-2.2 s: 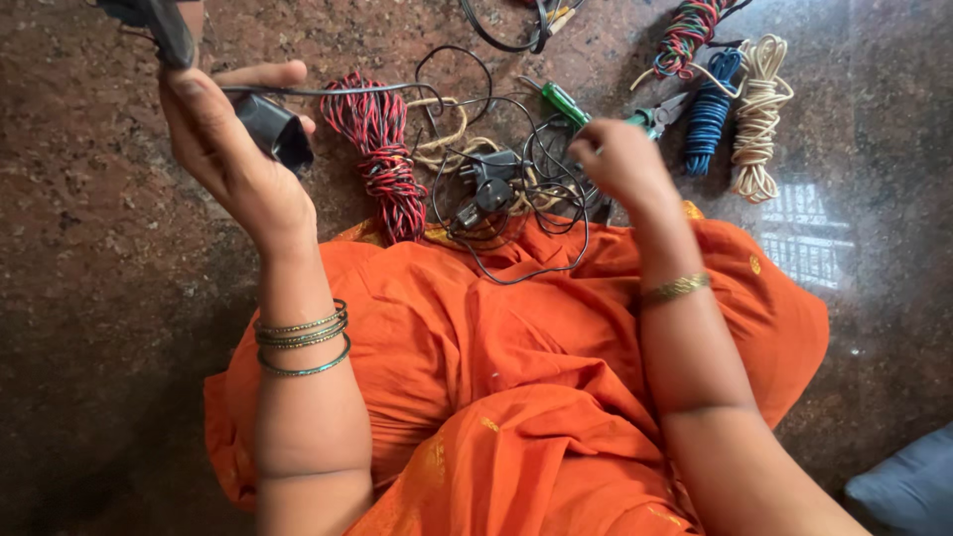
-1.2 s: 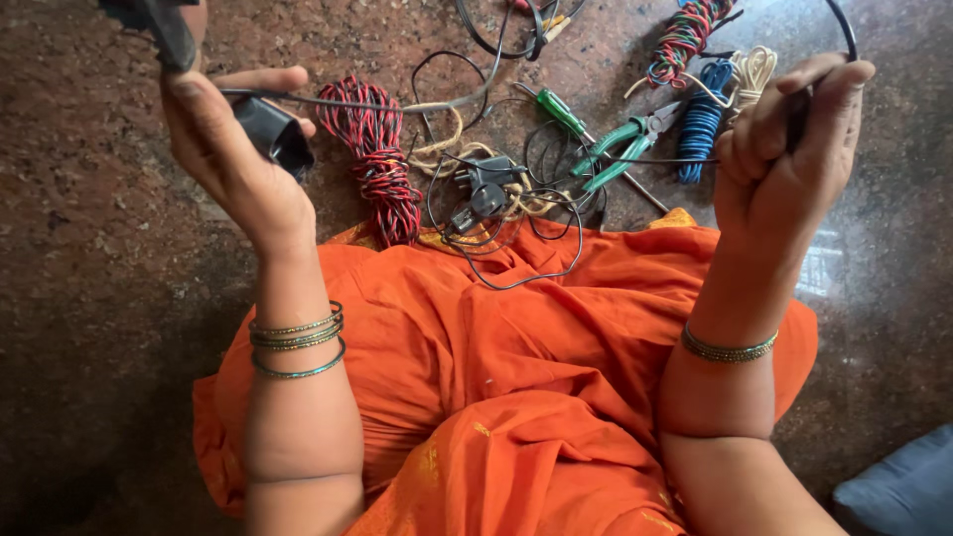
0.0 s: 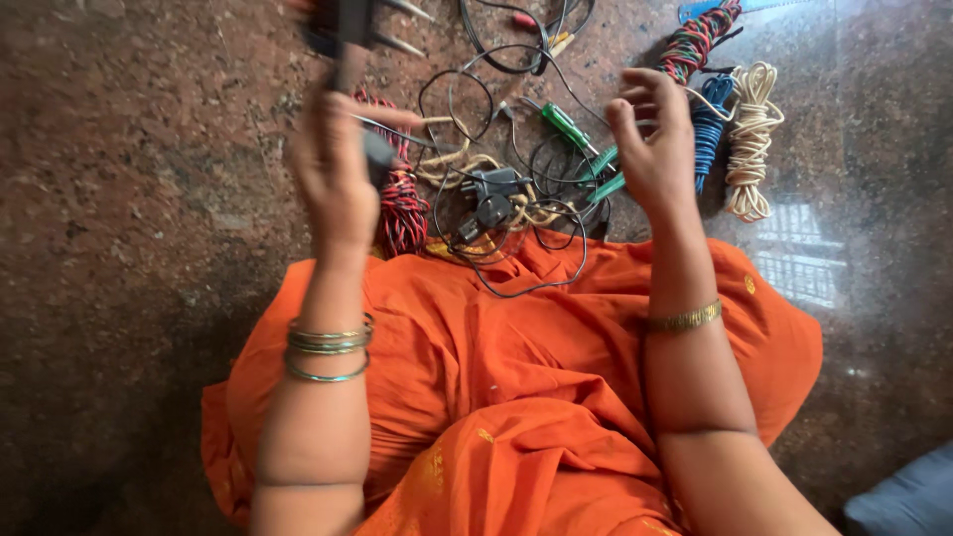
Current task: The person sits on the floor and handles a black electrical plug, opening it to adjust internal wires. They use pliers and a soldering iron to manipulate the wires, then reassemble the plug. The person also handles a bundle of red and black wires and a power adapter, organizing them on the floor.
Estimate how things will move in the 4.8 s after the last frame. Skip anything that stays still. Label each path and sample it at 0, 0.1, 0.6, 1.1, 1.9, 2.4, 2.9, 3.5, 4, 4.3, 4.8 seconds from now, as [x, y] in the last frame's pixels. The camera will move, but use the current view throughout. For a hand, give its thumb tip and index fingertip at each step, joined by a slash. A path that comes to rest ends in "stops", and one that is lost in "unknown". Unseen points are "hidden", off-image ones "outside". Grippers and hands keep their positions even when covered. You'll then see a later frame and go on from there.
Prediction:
black power adapter with circuit board and cord: [345, 24] [444, 45] [550, 125] [529, 171] [520, 180] [523, 184] [522, 186] [513, 194] stops
black plastic adapter cover: [377, 152] [435, 174] [505, 205] [436, 217] [454, 215] [455, 214] [459, 217] [460, 238] [452, 236] stops
left hand: [334, 99]/[370, 68] [413, 118]/[444, 91] [520, 169]/[516, 132] [461, 188]/[458, 202] [491, 205]/[481, 182] [494, 200]/[481, 189] [498, 202]/[488, 189] [480, 193]/[474, 192] [472, 196]/[466, 192] [465, 193]/[456, 190] [464, 199]/[459, 192]
right hand: [605, 109]/[621, 80] [587, 118]/[590, 88] [577, 140]/[576, 113] [564, 161]/[550, 145] [549, 171]/[540, 163] [553, 176]/[546, 165] [550, 172]/[532, 167] [544, 183]/[530, 164] stops

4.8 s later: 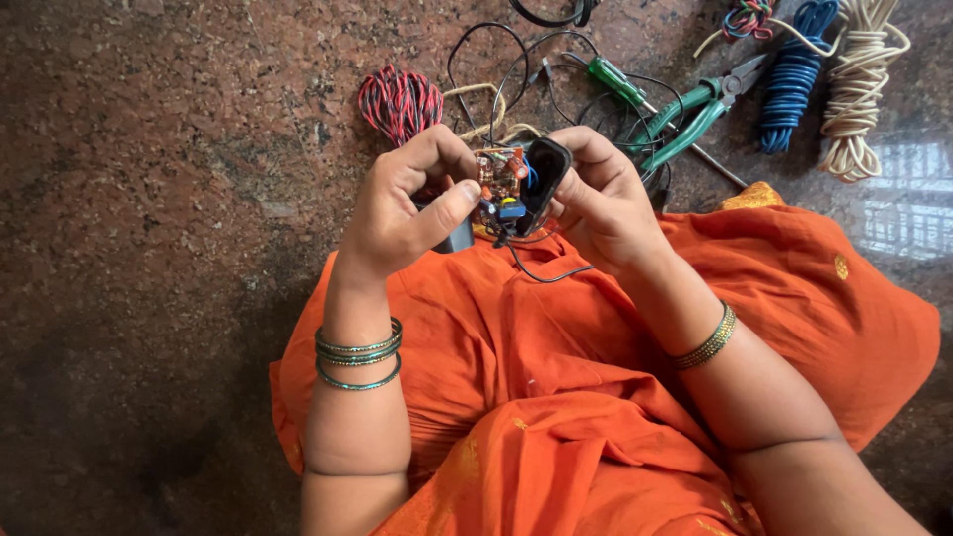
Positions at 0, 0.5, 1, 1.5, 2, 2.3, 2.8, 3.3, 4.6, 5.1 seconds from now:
black power adapter with circuit board and cord: [521, 186] [526, 195] [526, 195] [526, 195] [525, 194] [529, 192] [531, 192] [535, 185] [537, 182] [564, 186]
black plastic adapter cover: [454, 234] [452, 240] [452, 240] [452, 241] [460, 242] [469, 242] [471, 242] [469, 239] [462, 211] [429, 196]
left hand: [469, 191]/[467, 183] [472, 198]/[473, 190] [470, 198]/[471, 191] [472, 203]/[470, 194] [486, 204]/[476, 196] [493, 198]/[483, 195] [501, 196]/[490, 189] [508, 217]/[514, 137] [529, 245]/[512, 122] [425, 173]/[419, 92]
right hand: [563, 173]/[549, 147] [569, 181]/[549, 154] [568, 180]/[547, 155] [564, 176]/[545, 155] [562, 179]/[542, 155] [563, 178]/[548, 148] [563, 180]/[550, 155] [569, 169]/[551, 147] [575, 167]/[562, 142] [607, 177]/[586, 161]

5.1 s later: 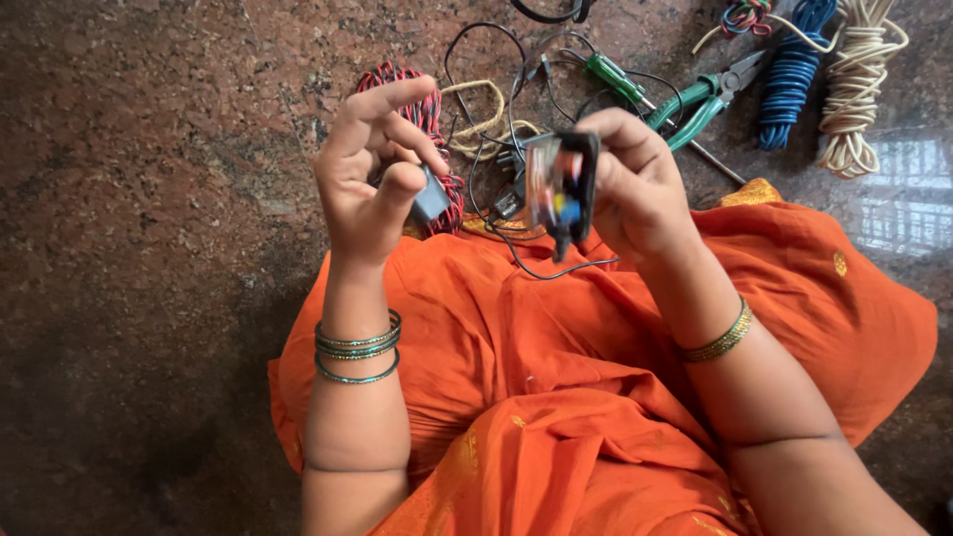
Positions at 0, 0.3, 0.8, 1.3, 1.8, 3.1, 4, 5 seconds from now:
black power adapter with circuit board and cord: [564, 185] [555, 193] [528, 182] [553, 161] [526, 183] [523, 178] [512, 174] [528, 99]
black plastic adapter cover: [429, 195] [445, 205] [456, 166] [456, 175] [475, 181] [505, 179] [497, 174] [528, 121]
left hand: [425, 172]/[419, 91] [426, 163]/[447, 120] [372, 108]/[450, 126] [368, 102]/[443, 139] [403, 114]/[473, 142] [464, 128]/[490, 141] [467, 119]/[486, 127] [502, 131]/[493, 72]
right hand: [607, 176]/[586, 160] [591, 166]/[571, 150] [558, 169]/[550, 142] [591, 135]/[579, 119] [553, 164]/[541, 143] [532, 171]/[531, 145] [515, 184]/[520, 137] [537, 167]/[562, 88]

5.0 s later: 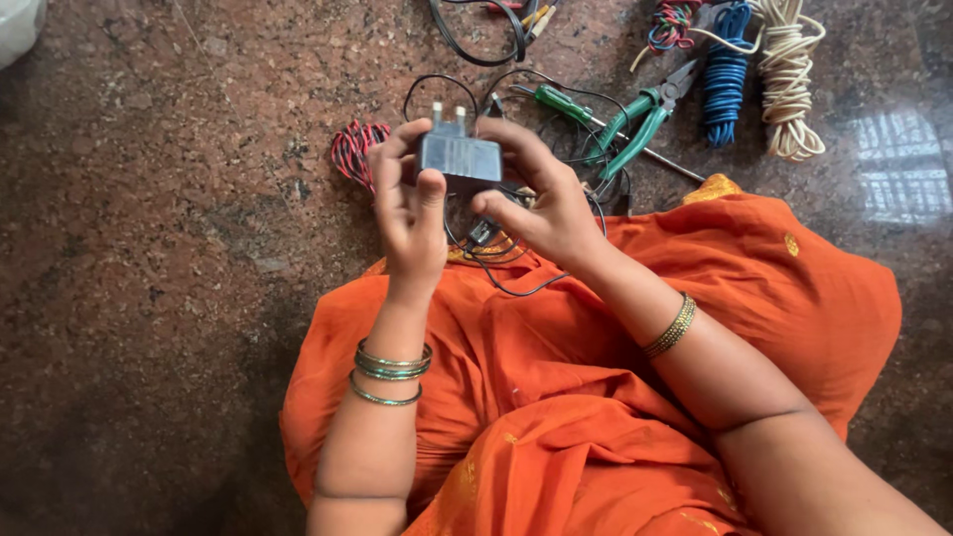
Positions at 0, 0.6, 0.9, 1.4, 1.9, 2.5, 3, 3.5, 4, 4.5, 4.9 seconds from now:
black power adapter with circuit board and cord: [456, 146] [434, 144] [220, 141] [507, 210] [493, 199] [432, 181] [512, 222] [428, 173] [526, 251] [425, 151] [490, 192]
black plastic adapter cover: [460, 164] [444, 168] [247, 140] [520, 223] [512, 210] [454, 184] [525, 228] [450, 169] [545, 257] [450, 153] [508, 192]
left hand: [434, 177]/[424, 128] [417, 160]/[404, 110] [207, 167]/[196, 142] [498, 223]/[484, 176] [487, 215]/[457, 154] [416, 210]/[386, 176] [497, 241]/[494, 211] [426, 190]/[394, 159] [512, 257]/[514, 223] [417, 166]/[364, 151] [474, 201]/[463, 158]
right hand: [475, 201]/[486, 131] [472, 203]/[473, 135] [459, 221]/[460, 204] [530, 139]/[536, 132] [525, 167]/[520, 155] [484, 198]/[487, 194] [541, 209]/[560, 194] [466, 230]/[468, 221] [530, 236]/[548, 213] [475, 224]/[475, 218] [552, 196]/[561, 190]

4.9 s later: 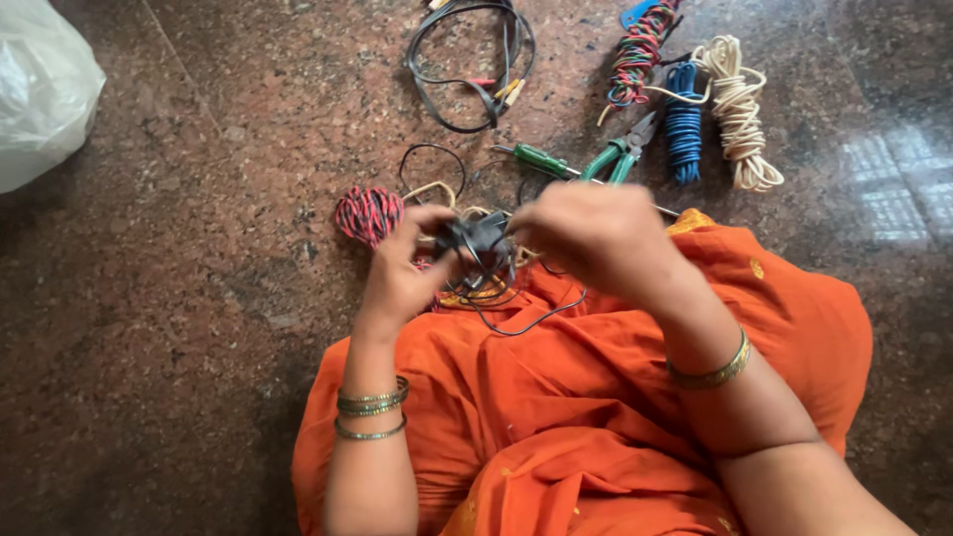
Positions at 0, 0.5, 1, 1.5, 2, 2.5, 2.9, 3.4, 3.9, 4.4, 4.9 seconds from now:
black power adapter with circuit board and cord: [474, 240] [452, 233] [418, 207] [458, 219] [463, 213] [458, 209] [458, 210] [467, 209] [463, 203] [470, 200] [579, 117]
black plastic adapter cover: [490, 238] [469, 232] [433, 200] [475, 209] [478, 204] [472, 204] [471, 202] [482, 198] [476, 193] [482, 192] [587, 120]
left hand: [462, 250]/[450, 214] [429, 243]/[418, 209] [400, 212]/[379, 205] [450, 223]/[416, 206] [454, 229]/[422, 210] [442, 220]/[417, 210] [443, 217]/[419, 205] [461, 229]/[429, 207] [441, 227]/[420, 200] [448, 226]/[422, 198] [430, 210]/[417, 186]
right hand: [525, 236]/[532, 231] [494, 255]/[495, 251] [487, 237]/[470, 229] [485, 235]/[489, 244] [490, 214]/[518, 195] [509, 213]/[510, 187] [503, 223]/[501, 212] [505, 213]/[509, 186] [497, 223]/[499, 194] [502, 221]/[507, 161] [582, 126]/[589, 104]

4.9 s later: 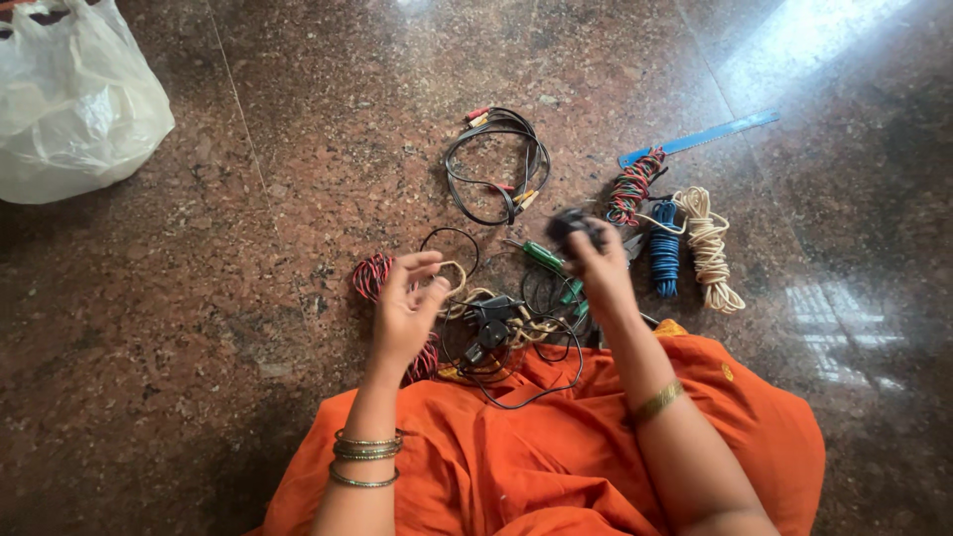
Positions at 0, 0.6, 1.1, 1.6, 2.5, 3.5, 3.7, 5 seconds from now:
black power adapter with circuit board and cord: [572, 229] [581, 211] stops
black plastic adapter cover: [579, 232] [581, 211] stops
black RCA cable with red and yellow plugs: [496, 165] [496, 165] [472, 165] [484, 223] [452, 213] stops
left hand: [444, 281]/[435, 259] [377, 247]/[372, 240] [372, 245]/[367, 237] [442, 310]/[430, 273] [442, 405]/[419, 390] [428, 402]/[429, 397] [435, 423]/[423, 416] [318, 456]/[321, 456]
right hand: [576, 236]/[581, 220] [555, 233]/[578, 197] [511, 171]/[503, 155] [565, 411]/[569, 410] [484, 432]/[474, 418] [393, 479]/[390, 454] [434, 433]/[434, 419] [565, 326]/[557, 316]

